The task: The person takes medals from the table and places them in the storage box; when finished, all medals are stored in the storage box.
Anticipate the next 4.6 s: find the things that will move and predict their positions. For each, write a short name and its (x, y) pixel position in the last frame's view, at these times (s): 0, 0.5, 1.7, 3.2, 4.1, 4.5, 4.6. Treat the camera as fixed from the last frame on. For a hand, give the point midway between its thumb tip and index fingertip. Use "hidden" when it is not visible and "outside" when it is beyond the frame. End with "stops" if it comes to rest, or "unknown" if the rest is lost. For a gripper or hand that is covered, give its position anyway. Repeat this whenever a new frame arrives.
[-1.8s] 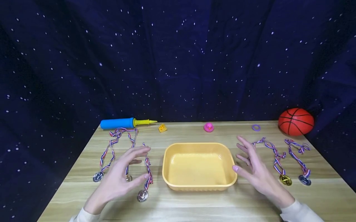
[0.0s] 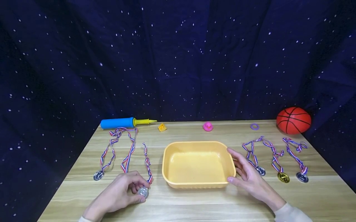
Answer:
silver medal with striped ribbon: (143, 192) (144, 182) (148, 126) (209, 156) (207, 175) stops
left hand: (145, 192) (145, 181) (147, 126) (204, 153) (203, 169) (203, 164) (202, 158)

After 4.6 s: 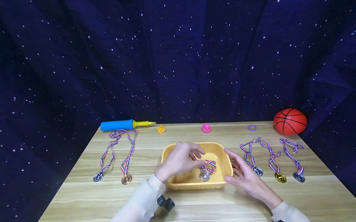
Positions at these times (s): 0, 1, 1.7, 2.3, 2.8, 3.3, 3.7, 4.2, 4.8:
bronze medal with striped ribbon: (127, 179) (127, 179) (126, 178) (127, 179) (128, 178) (130, 173) (128, 160) (132, 132) (136, 107)
left hand: (200, 158) (140, 153) (130, 175) (128, 178) (129, 177) (131, 170) (127, 157) (131, 130) (135, 106)

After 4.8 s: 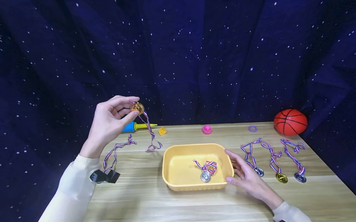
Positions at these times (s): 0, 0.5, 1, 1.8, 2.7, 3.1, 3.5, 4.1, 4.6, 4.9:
bronze medal with striped ribbon: (137, 109) (147, 89) (162, 81) (193, 142) (195, 172) (194, 180) stops
left hand: (137, 108) (145, 88) (161, 82) (189, 141) (190, 169) (189, 161) (169, 139) (133, 151) (113, 165) (109, 169)

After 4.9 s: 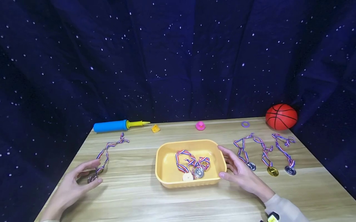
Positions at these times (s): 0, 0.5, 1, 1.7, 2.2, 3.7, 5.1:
silver medal with striped ribbon: (92, 178) (94, 179) (92, 180) (98, 176) (102, 163) (142, 100) (177, 156)
left hand: (100, 169) (99, 175) (96, 177) (101, 174) (104, 161) (142, 101) (176, 156)

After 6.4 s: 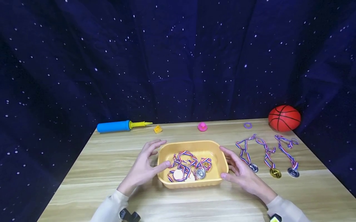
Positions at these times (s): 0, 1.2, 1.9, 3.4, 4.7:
silver medal with striped ribbon: (293, 173) (293, 173) (293, 173) (293, 171) (299, 140)
left hand: (166, 151) (162, 161) stops
right hand: (217, 159) (222, 155) (280, 140) (284, 169) (292, 137)

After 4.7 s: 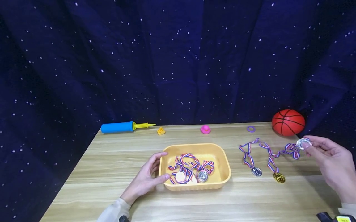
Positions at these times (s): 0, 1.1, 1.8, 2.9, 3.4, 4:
silver medal with striped ribbon: (304, 144) (262, 107) (228, 116) (207, 161) (204, 169) (203, 174)
right hand: (296, 141) (257, 104) (225, 113) (203, 157) (200, 164) (205, 150)

